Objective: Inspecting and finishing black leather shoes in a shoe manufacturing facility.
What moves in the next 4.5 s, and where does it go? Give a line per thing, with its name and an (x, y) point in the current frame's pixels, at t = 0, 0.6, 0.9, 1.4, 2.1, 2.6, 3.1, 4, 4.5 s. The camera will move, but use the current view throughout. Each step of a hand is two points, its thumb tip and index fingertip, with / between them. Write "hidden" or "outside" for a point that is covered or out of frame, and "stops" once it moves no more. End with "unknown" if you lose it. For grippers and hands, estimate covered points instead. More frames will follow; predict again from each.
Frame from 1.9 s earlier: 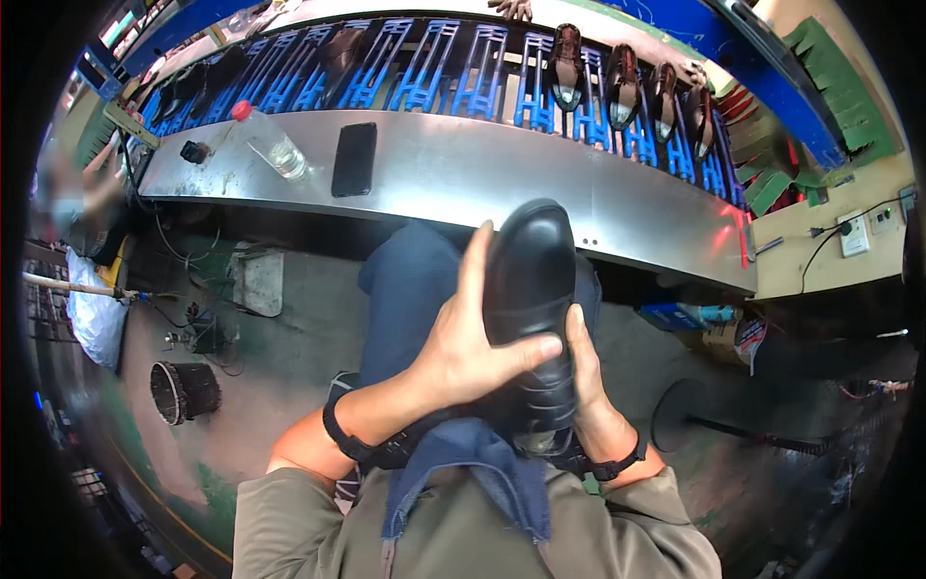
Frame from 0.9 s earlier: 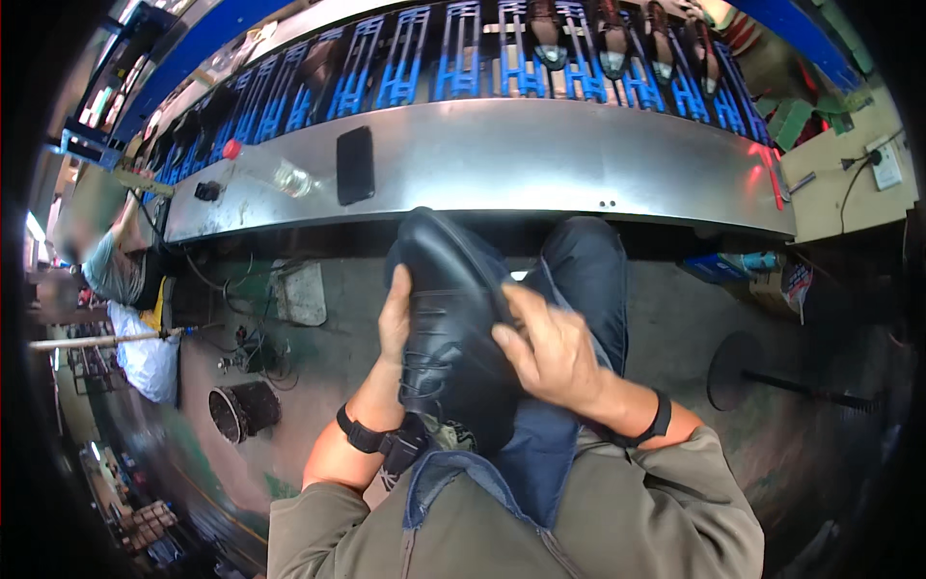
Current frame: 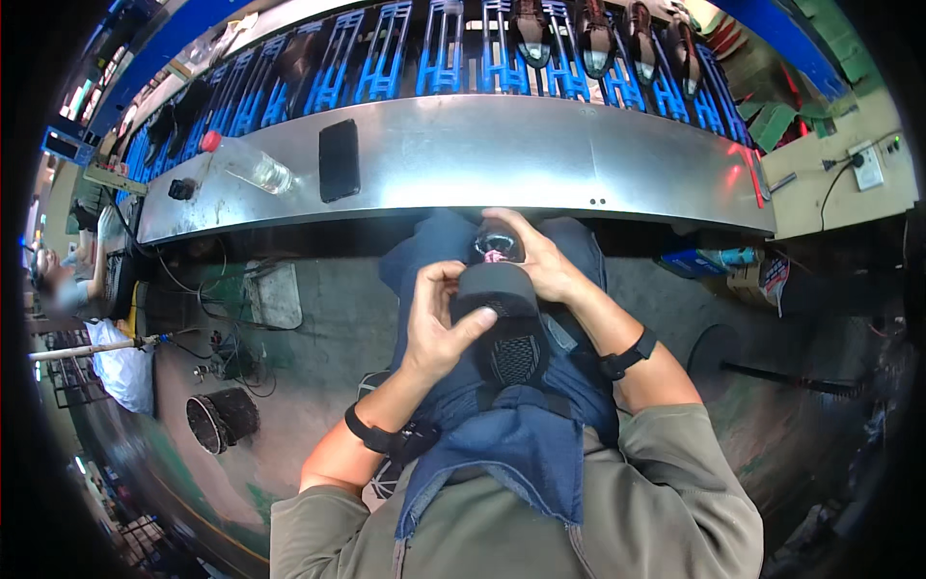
black leather shoe: (499, 311) (502, 241) (509, 232) (523, 310) (593, 365) (523, 308) (521, 277) (579, 316) (589, 293)
left hand: (493, 315)/(467, 270) (506, 253)/(487, 226) (509, 242)/(493, 208) (528, 340)/(530, 250) (536, 358)/(560, 274) (521, 309)/(488, 249) (519, 235)/(500, 198) (501, 361)/(504, 281) (535, 340)/(587, 267)
right hand: (486, 269)/(486, 215) (514, 254)/(524, 218) (523, 246)/(535, 203) (544, 330)/(507, 298) (657, 249)/(626, 202) (524, 303)/(535, 221) (527, 245)/(531, 205) (641, 306)/(617, 298) (656, 264)/(617, 267)

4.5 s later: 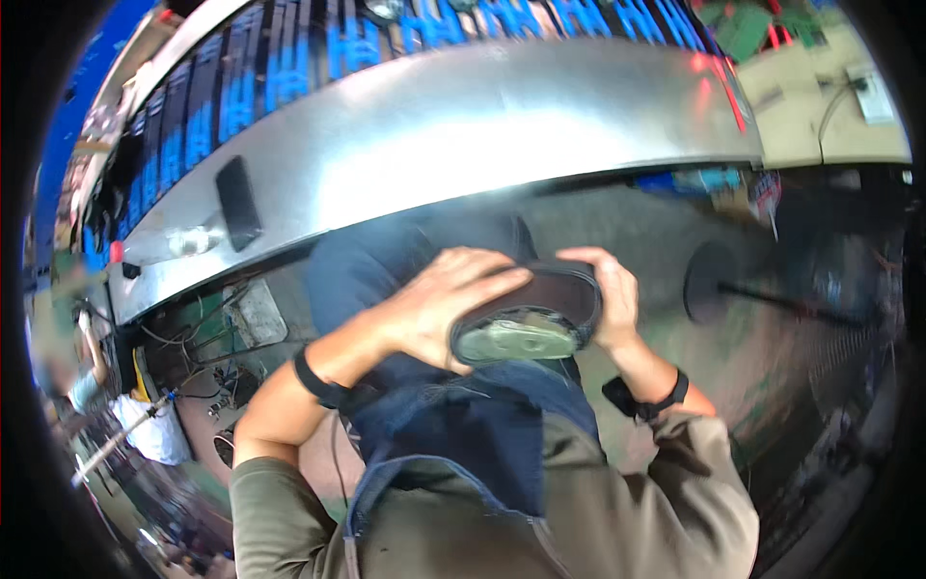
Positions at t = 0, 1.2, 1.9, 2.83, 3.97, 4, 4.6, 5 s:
black leather shoe: (524, 311) (194, 111) stops
black leather lace-up shoe: (382, 7) (484, 95) (514, 97) (535, 445) (414, 549) (415, 547) (417, 551) (428, 544)
black rubber sole: hidden hidden hidden (354, 347) (360, 398) (360, 397) (370, 404) (388, 407)
right hand: (611, 256)/(564, 257) (523, 152)/(531, 100) (514, 171)/(539, 125) (569, 344)/(517, 327) (483, 432)/(433, 399) (483, 430)/(435, 400) (487, 433)/(433, 397) (491, 434)/(444, 404)

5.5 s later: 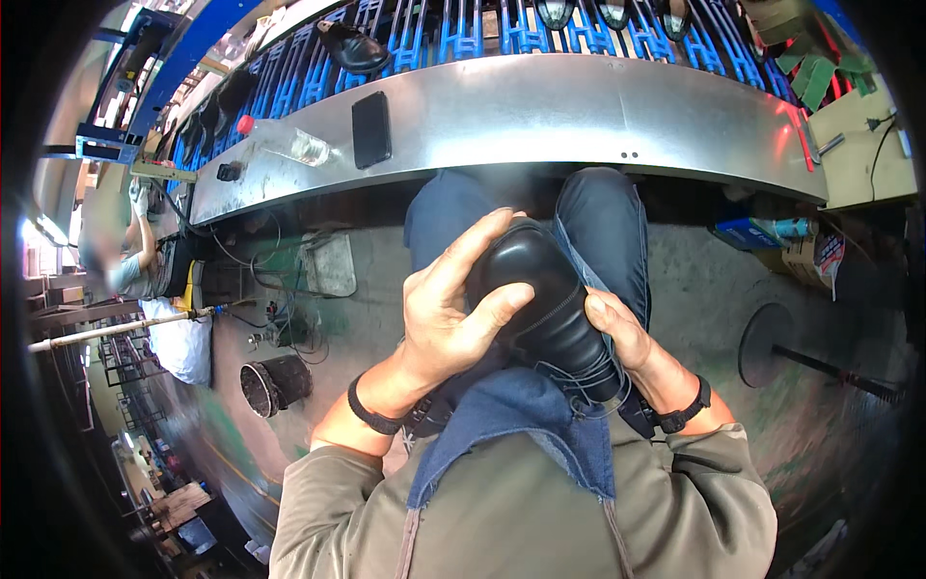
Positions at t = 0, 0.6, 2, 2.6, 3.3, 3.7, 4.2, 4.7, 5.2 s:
black leather lace-up shoe: (547, 311) (558, 290) (470, 262) (487, 280) (508, 230) (528, 222) (529, 195) (535, 175) (544, 262)
black rubber sole: (506, 236) (514, 213) (522, 218) (556, 299) (535, 268) (525, 254) (527, 228) (533, 205) hidden
left hand: (530, 297)/(505, 216) (546, 283)/(497, 194) (429, 243)/(470, 193) (438, 251)/(504, 211) (463, 164)/(497, 168) (486, 264)/(486, 185) (528, 209)/(513, 170) (529, 197)/(516, 152) (543, 313)/(525, 229)
right hand: (591, 298)/(535, 293) (603, 282)/(550, 277) (495, 322)/(520, 263) (500, 209)/(481, 158) (542, 320)/(513, 298) (510, 186)/(519, 137) (551, 198)/(556, 170) (555, 181)/(568, 146) (541, 202)/(529, 208)

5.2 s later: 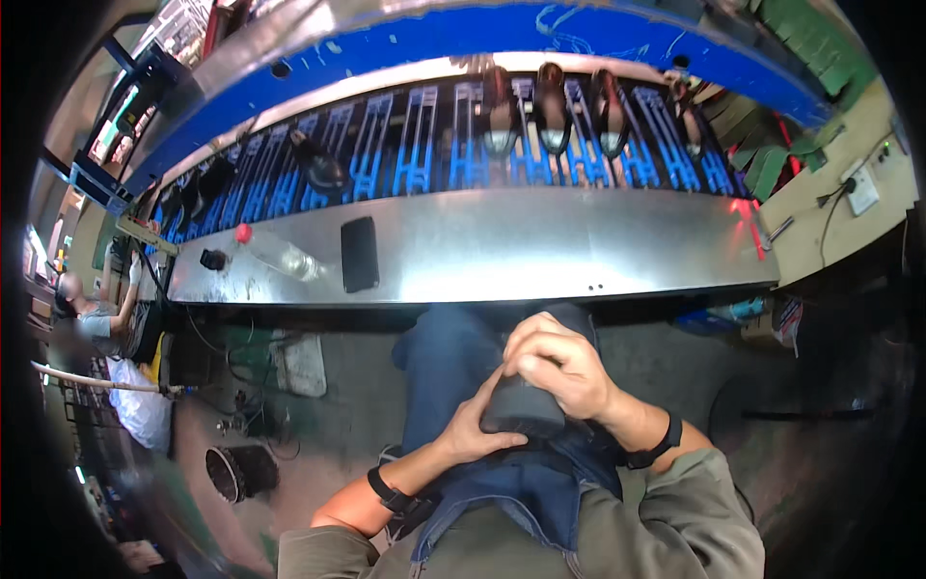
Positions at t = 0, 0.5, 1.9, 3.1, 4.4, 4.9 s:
black leather lace-up shoe: (524, 402) (487, 408) (583, 374) (356, 154) (340, 157) (340, 157)
black leather lace-up shoe: (498, 111) (498, 111) (498, 111) (467, 124) (632, 262) (560, 472)
black rubber sole: hidden hidden hidden hidden (494, 322) (455, 377)
left hand: (521, 439)/(503, 365) (493, 398)/(450, 335) (502, 412)/(491, 379) (368, 167)/(340, 148) (522, 457)/(516, 448) (419, 300)/(423, 302)
right hand: (526, 368)/(515, 369) (491, 395)/(500, 321) (650, 340)/(620, 338) (473, 123)/(497, 116) (608, 265)/(629, 239) (592, 376)/(575, 350)

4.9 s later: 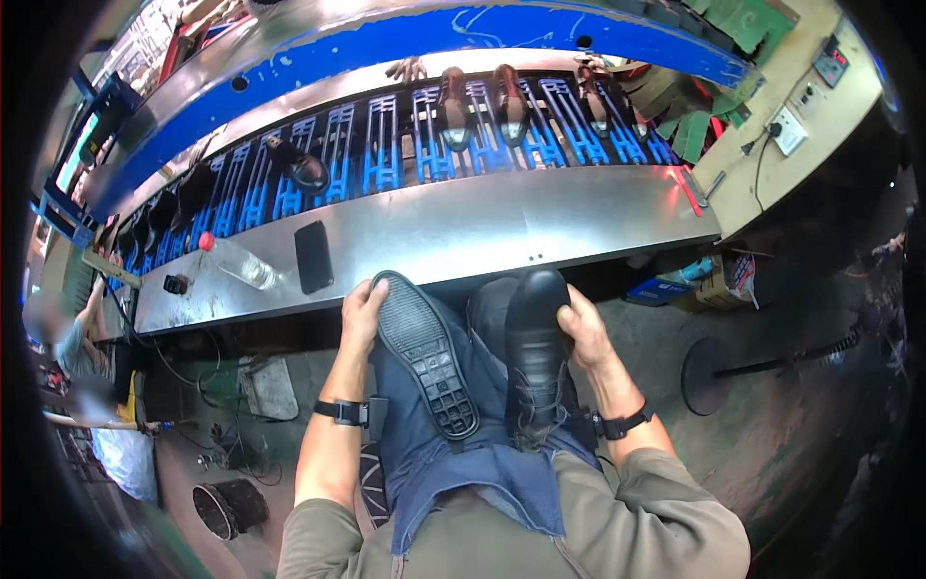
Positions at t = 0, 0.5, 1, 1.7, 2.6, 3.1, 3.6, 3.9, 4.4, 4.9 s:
black leather lace-up shoe: (537, 358) (503, 347) (475, 369) (476, 370) (508, 349) (547, 328) (491, 305) (460, 350) (462, 352) (472, 332)
black rubber sole: (425, 355) (408, 352) (431, 335) (435, 336) (447, 323) (503, 306) (487, 311) (476, 314) (479, 330) (486, 328)
left hand: (382, 284)/(386, 287) (318, 292)/(384, 273) (394, 318)/(464, 307) (396, 324)/(465, 309) (503, 351)/(431, 275) (535, 355)/(493, 272) (500, 314)/(461, 265) (428, 325)/(449, 301) (419, 323)/(453, 316) (431, 305)/(446, 301)
right hand: (553, 318)/(533, 302) (539, 336)/(502, 344) (516, 368)/(473, 364) (516, 365)/(473, 367) (532, 355)/(493, 362) (557, 315)/(502, 337) (528, 329)/(500, 322) (484, 319)/(482, 298) (498, 384)/(499, 332) (475, 362)/(466, 285)

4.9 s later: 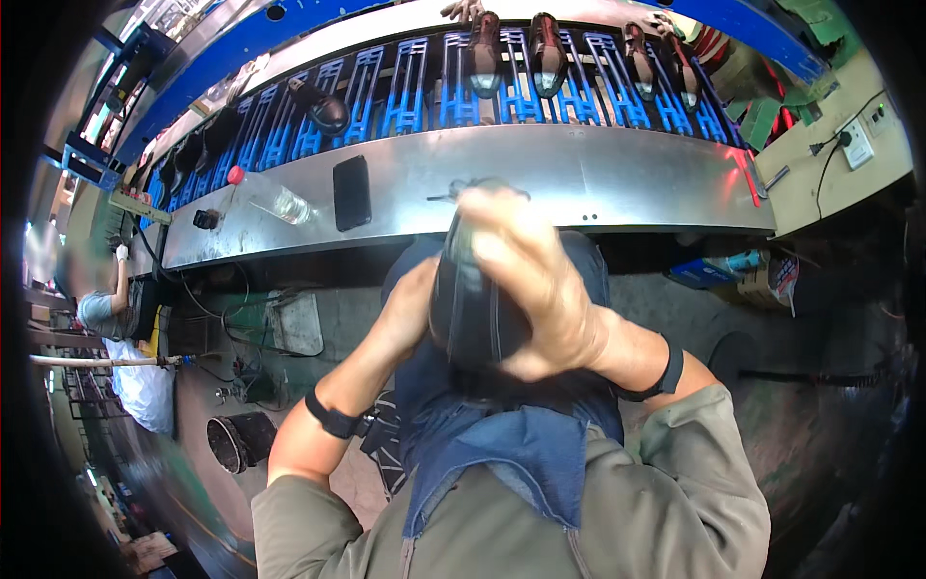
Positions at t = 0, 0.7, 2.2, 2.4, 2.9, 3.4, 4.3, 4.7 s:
black leather lace-up shoe: (475, 297) (506, 230) (492, 303) (500, 277) (498, 270) (563, 307) (382, 95) (341, 96)
black leather shoe upper: (483, 55) (483, 55) (483, 55) (483, 55) (483, 55) (483, 55) (483, 55) (445, 40)
left hand: (445, 257)/(464, 254) (516, 269)/(495, 238) (492, 315)/(451, 242) (510, 287)/(469, 225) (507, 255)/(477, 222) (473, 325)/(477, 290) (389, 82)/(383, 91) (395, 117)/(386, 89)
right hand: (476, 330)/(466, 242) (534, 260)/(534, 227) (498, 311)/(500, 219) (507, 272)/(509, 211) (511, 250)/(520, 230) (635, 303)/(605, 290) (464, 91)/(486, 73) (485, 79)/(479, 72)

